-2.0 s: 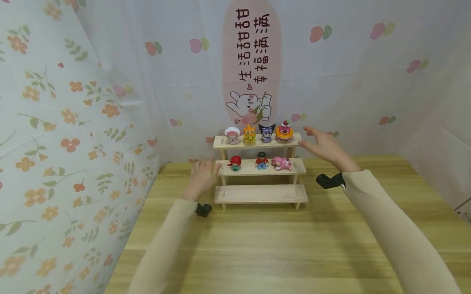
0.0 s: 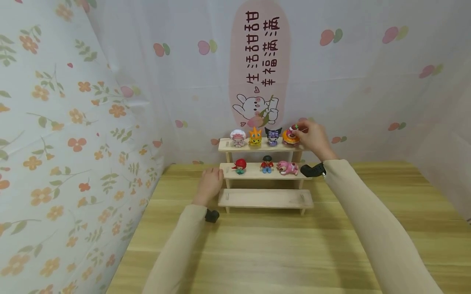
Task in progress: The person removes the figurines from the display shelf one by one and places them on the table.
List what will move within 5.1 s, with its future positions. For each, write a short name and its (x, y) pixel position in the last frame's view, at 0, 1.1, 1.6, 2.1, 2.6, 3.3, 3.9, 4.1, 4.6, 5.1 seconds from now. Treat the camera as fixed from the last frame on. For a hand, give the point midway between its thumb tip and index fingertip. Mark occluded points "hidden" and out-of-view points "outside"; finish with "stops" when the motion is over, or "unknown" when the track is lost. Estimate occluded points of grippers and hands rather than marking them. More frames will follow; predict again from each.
pink bear figurine in orange ring: (291, 136) (300, 154) (302, 169) (304, 191) (306, 213) (305, 217) stops
right hand: (298, 129) (307, 148) (308, 164) (309, 186) (310, 208) (310, 213) (310, 214) (310, 214) (309, 214) (312, 201)

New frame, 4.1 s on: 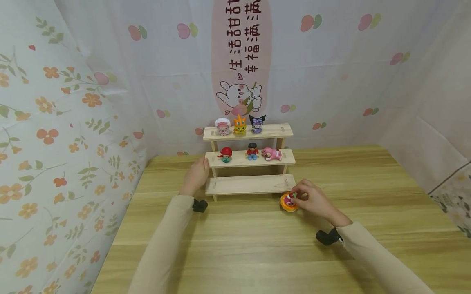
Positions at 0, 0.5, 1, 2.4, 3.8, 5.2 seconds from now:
black and purple Kuromi figurine: (257, 124) (257, 124) (257, 124) (257, 124) (261, 124) (306, 149)
right hand: (294, 199) (294, 198) (296, 186) (276, 127) (272, 116) (317, 143)

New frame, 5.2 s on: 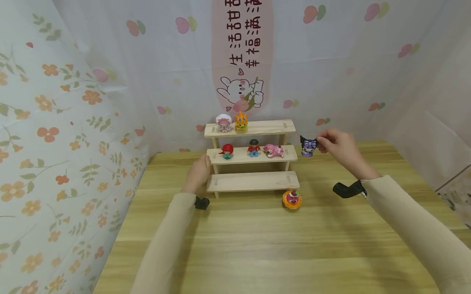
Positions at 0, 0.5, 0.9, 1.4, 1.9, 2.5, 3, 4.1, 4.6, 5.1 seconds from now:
black and purple Kuromi figurine: (308, 146) (312, 170) (311, 185) (310, 194) stops
right hand: (320, 140) (325, 164) (323, 180) (320, 189) (321, 191) (321, 186) (315, 176) (282, 141) (267, 130) (255, 121)

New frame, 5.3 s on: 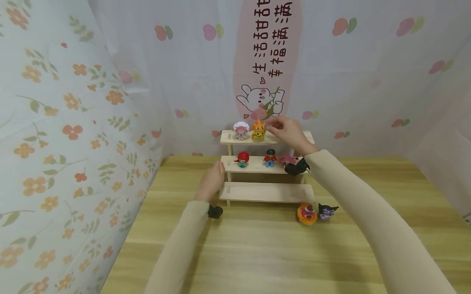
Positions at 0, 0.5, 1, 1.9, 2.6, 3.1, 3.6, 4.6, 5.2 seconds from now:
yellow and orange creature figurine: (259, 131) (259, 132) (259, 132) (261, 132) (286, 134) (303, 143) (323, 156) (348, 202) (347, 211)
right hand: (270, 126) (263, 125) (260, 124) (263, 122) (289, 125) (307, 133) (327, 147) (351, 193) (349, 203)

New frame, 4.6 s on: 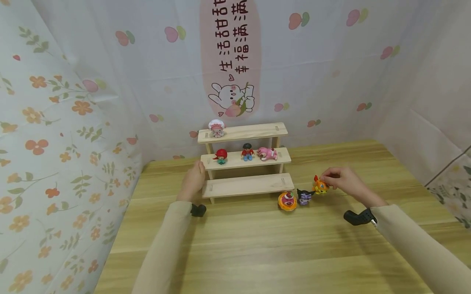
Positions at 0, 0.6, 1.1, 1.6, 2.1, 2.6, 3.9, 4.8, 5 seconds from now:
yellow and orange creature figurine: (320, 186) (321, 195) stops
right hand: (323, 178) (323, 187) (323, 188) (322, 180) (309, 166) (283, 151) (231, 125) (219, 124) (219, 125)

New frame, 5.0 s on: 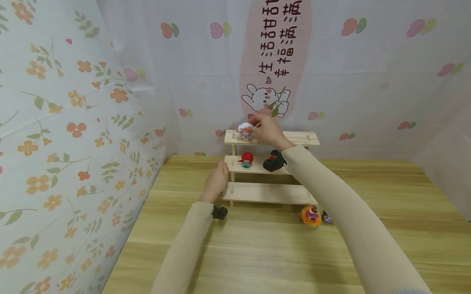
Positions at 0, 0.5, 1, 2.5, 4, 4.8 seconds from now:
pink figurine with white hat: (246, 131) (259, 131) (285, 137) (371, 202) (370, 211) (370, 211)
right hand: (250, 127) (263, 127) (292, 133) (379, 198) (375, 202) (340, 174)

